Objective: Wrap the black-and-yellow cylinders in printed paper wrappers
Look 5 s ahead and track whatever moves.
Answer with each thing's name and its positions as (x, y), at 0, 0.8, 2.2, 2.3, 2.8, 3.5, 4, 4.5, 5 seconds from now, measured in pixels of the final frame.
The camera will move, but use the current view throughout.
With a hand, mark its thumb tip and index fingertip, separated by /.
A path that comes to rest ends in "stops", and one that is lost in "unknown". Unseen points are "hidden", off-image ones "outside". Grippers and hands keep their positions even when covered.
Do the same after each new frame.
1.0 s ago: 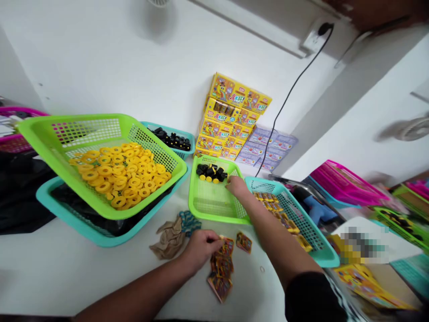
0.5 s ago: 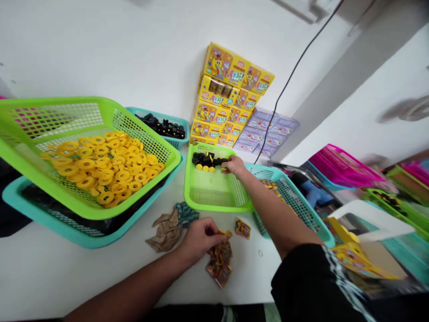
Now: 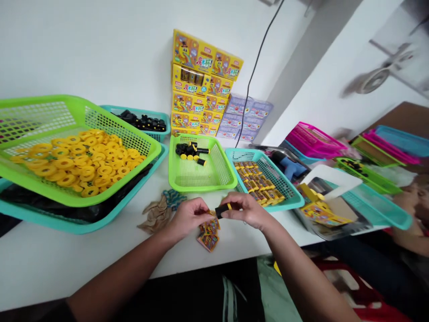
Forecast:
black-and-yellow cylinder: (224, 209) (225, 209) (221, 216) (221, 216) (215, 215) (216, 211) (212, 211) (211, 216) (209, 210)
printed paper wrapper: (212, 213) (213, 216) (212, 220) (211, 221) (204, 223) (205, 221) (205, 218) (206, 221) (206, 206)
left hand: (214, 216)/(207, 215) (214, 216)/(212, 216) (216, 216)/(211, 220) (217, 218)/(212, 220) (213, 213)/(207, 213) (212, 211)/(210, 212) (210, 206)/(210, 208) (208, 203)/(211, 206) (207, 205)/(206, 201)
right hand: (222, 215)/(222, 210) (225, 214)/(223, 209) (218, 216)/(221, 215) (217, 217)/(221, 215) (213, 216)/(216, 210) (214, 218)/(215, 201) (214, 214)/(213, 210) (208, 217)/(213, 213) (209, 218)/(210, 206)

